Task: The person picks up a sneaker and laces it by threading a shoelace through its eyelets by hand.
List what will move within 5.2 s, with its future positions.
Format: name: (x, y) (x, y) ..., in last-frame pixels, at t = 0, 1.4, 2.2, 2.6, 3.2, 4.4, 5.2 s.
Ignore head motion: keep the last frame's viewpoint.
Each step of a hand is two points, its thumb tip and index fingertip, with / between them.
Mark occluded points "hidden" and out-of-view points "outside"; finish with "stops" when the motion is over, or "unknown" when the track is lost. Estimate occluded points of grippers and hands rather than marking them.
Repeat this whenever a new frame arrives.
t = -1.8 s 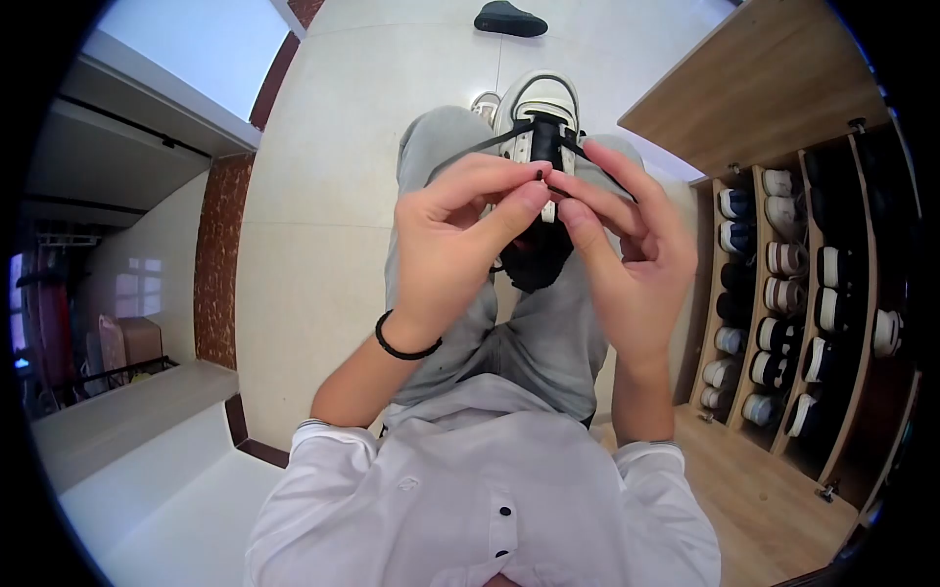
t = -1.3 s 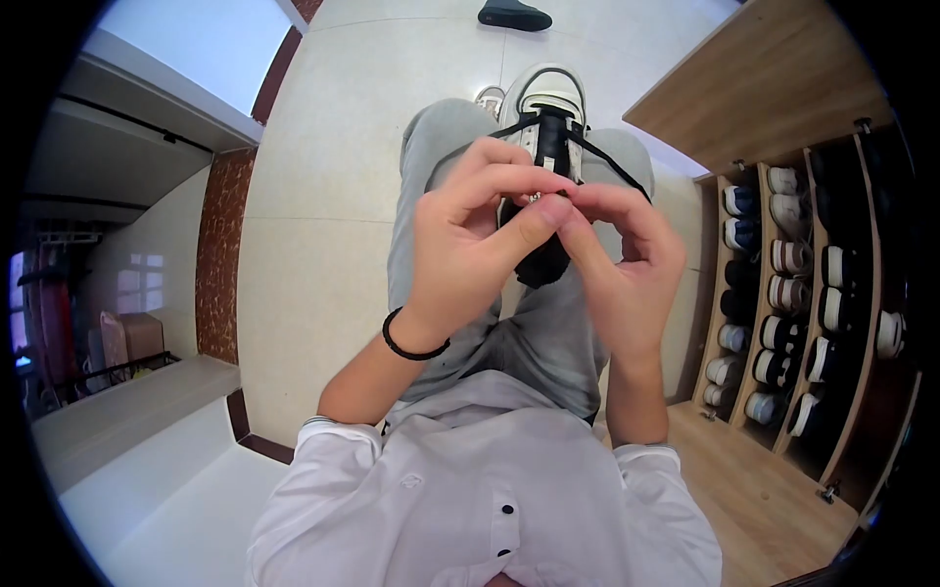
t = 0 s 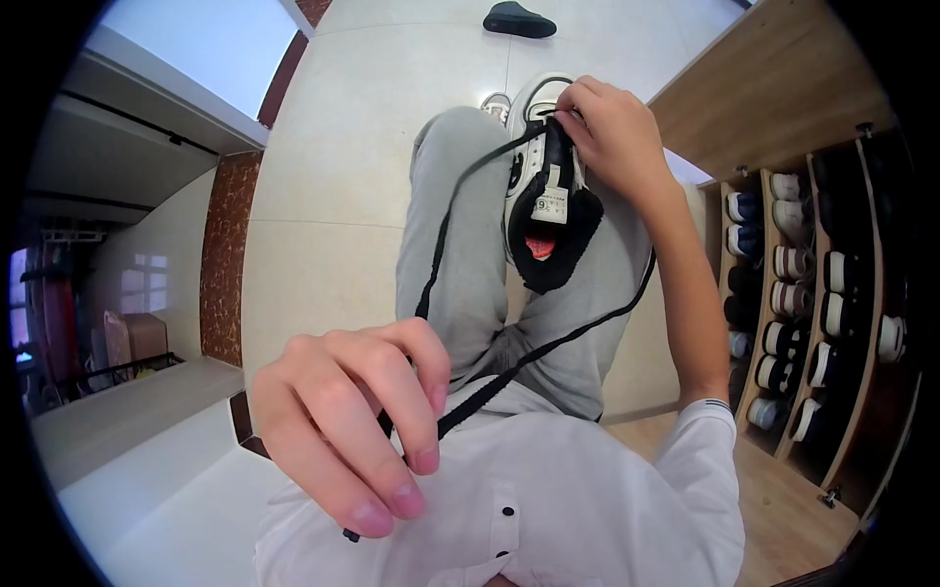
black shoelace: (467, 173) (482, 289) (451, 293) (427, 300) (427, 287) (446, 250) (478, 330)
right hand: (562, 114)/(570, 110) (662, 237)/(656, 235) (565, 121)/(577, 111) (557, 108)/(569, 101) (565, 52)/(580, 44) (593, 16)/(608, 36) (609, 33)/(596, 32)

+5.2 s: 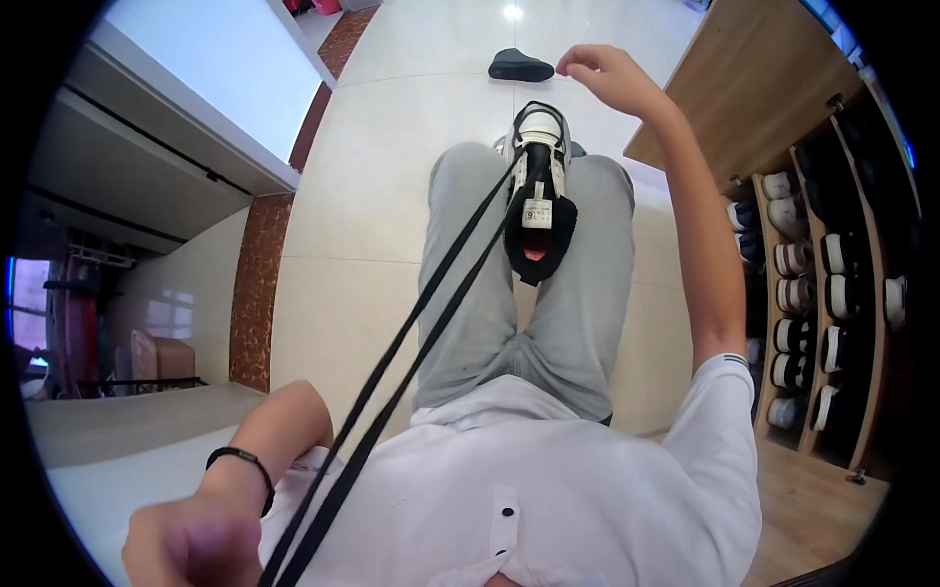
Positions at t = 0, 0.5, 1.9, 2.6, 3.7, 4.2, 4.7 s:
black shoelace: (458, 245) hidden (601, 223) (567, 186) (530, 167) (541, 165) (513, 152)

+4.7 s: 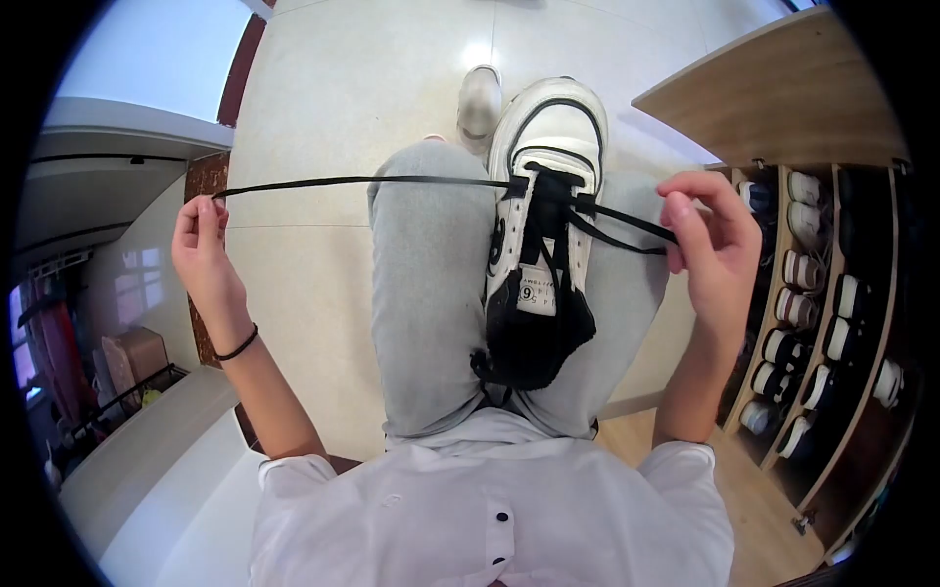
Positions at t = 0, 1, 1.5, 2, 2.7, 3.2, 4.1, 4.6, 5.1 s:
black shoelace: (507, 185) (475, 192) (467, 183) (482, 226) (404, 280) (398, 300) (417, 328) (398, 309) (464, 174)
left hand: (202, 202)/(211, 198) (261, 259)/(260, 252) (489, 437)/(518, 419) (476, 440)/(501, 427) (230, 289)/(225, 280) (174, 296)/(172, 283) (359, 248)/(380, 242) (212, 217)/(235, 195) (467, 201)/(472, 167)
right hand: (671, 203)/(665, 190) (630, 250)/(614, 225) (637, 325)/(626, 312) (631, 355)/(619, 345) (587, 300)/(592, 272) (561, 274)/(596, 236) (559, 257)/(601, 225) (589, 247)/(602, 213) (593, 247)/(600, 215)

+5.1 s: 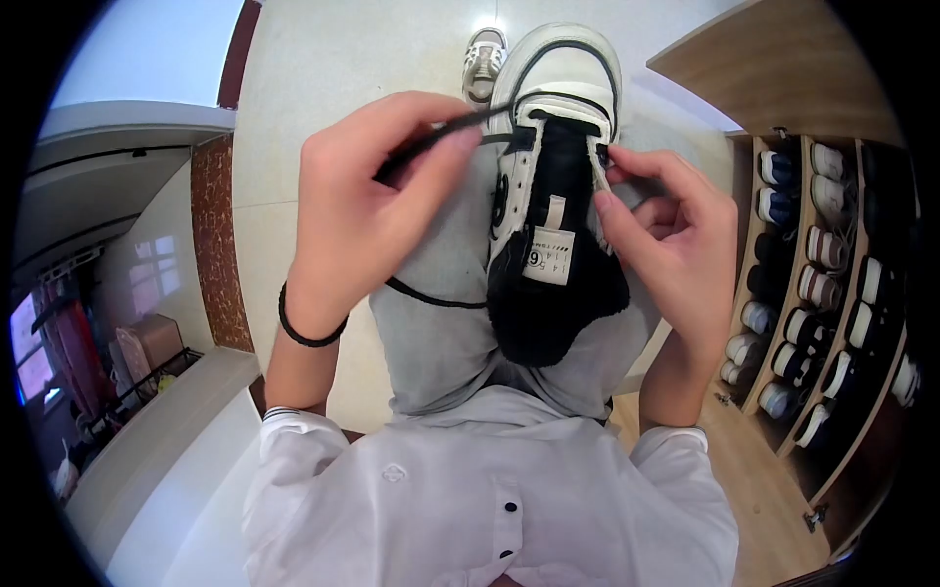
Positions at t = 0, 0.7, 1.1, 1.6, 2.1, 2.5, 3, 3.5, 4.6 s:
white and black sneaker: (558, 191) (568, 194) (574, 195) (574, 193) (576, 198) (576, 200) (577, 198) (578, 195) (558, 194)
black shoelace: (455, 126) (376, 171) (389, 165) (397, 160) (403, 159) (405, 158) (405, 157) (616, 154) (637, 157)
left hand: (454, 152)/(458, 114) (544, 188)/(558, 164) (569, 156)/(576, 138) (564, 160)/(570, 143) (567, 172)/(578, 155) (567, 167)/(583, 156) (569, 159)/(587, 141) (558, 166)/(584, 124) (385, 127)/(398, 110)
right hand: (604, 203)/(613, 167) (612, 202)/(615, 164) (618, 200)/(617, 164) (611, 204)/(616, 165) (605, 207)/(620, 162) (600, 214)/(619, 165) (618, 189)/(624, 164) (628, 165)/(634, 161) (745, 231)/(741, 229)

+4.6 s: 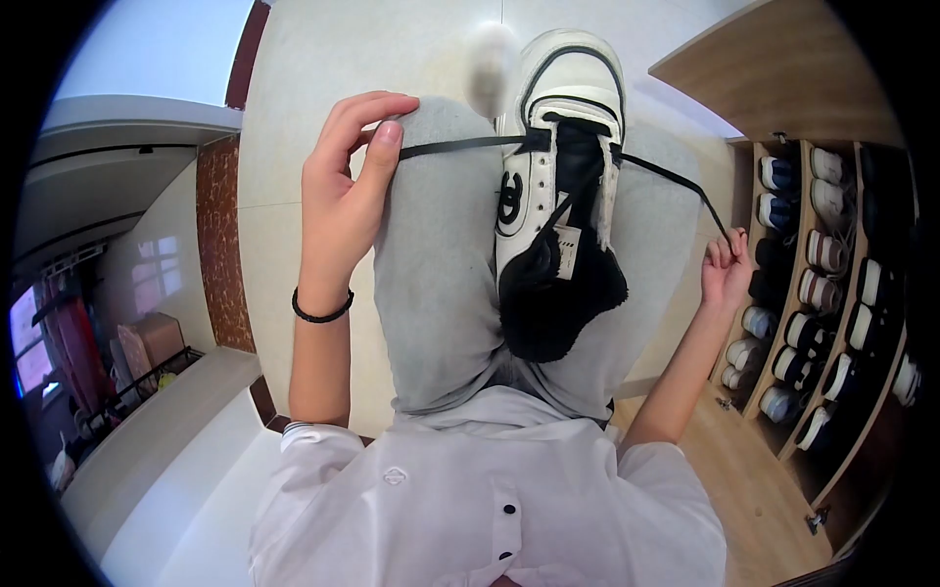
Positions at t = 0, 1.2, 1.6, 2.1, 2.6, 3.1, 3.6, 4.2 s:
black shoelace: (639, 161) (643, 170) (646, 177) (651, 180) (477, 137) (478, 138) (576, 172) (498, 158)
left hand: (397, 124)/(410, 109) (519, 272)/(535, 242) (479, 264)/(514, 233) (540, 206)/(513, 170) (515, 195)/(517, 158) (512, 191)/(517, 162) (513, 159)/(505, 161) (272, 194)/(281, 199)
right hand: (745, 234)/(741, 231) (718, 262)/(714, 265) (703, 293)/(704, 295) (809, 258)/(808, 239) (615, 175)/(596, 129) (558, 172)/(563, 160) (561, 177)/(559, 150) (727, 149)/(712, 136)

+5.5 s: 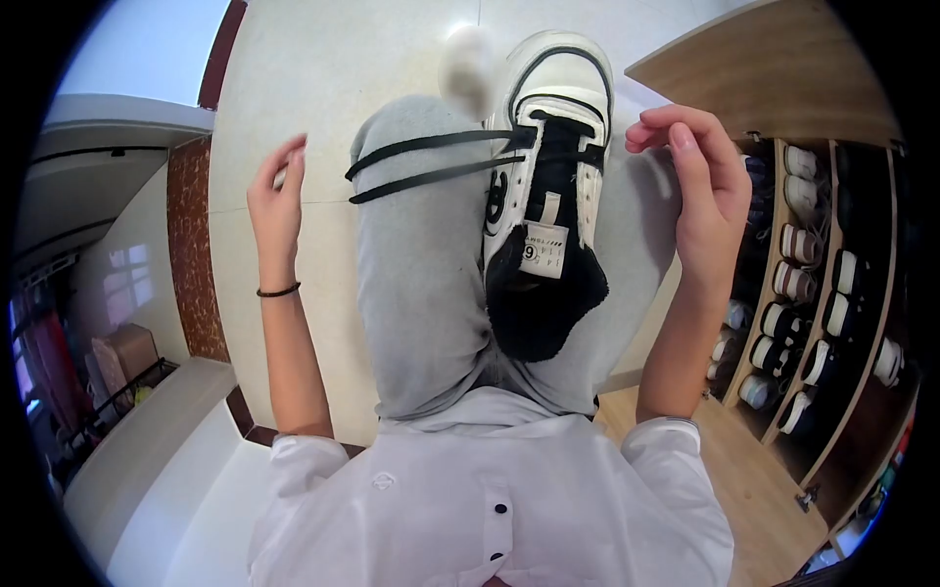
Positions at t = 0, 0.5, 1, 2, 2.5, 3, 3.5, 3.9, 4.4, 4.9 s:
white and black sneaker: (551, 194) (551, 194) (551, 194) (557, 197) (574, 201) (577, 204) (578, 197) (562, 193) stops
black shoelace: (477, 166) (466, 137) (437, 129) (510, 134) (390, 152) (400, 124) (409, 120) (616, 176) (514, 162) (502, 156)
left hand: (303, 158)/(305, 141) (354, 114)/(428, 111) (202, 211)/(210, 192) (510, 185)/(519, 161) (573, 185)/(575, 174) (578, 187)/(580, 180) (573, 196)/(590, 173) (543, 180)/(554, 136) (410, 169)/(417, 142) (421, 180)/(420, 135)
right hand: (674, 130)/(645, 115) (662, 135)/(637, 119) (655, 141)/(632, 129) (597, 207)/(604, 185) (612, 205)/(608, 184) (611, 210)/(613, 185) (609, 187)/(610, 177) (643, 180)/(640, 178) (753, 191)/(739, 185) (651, 214)/(652, 211)

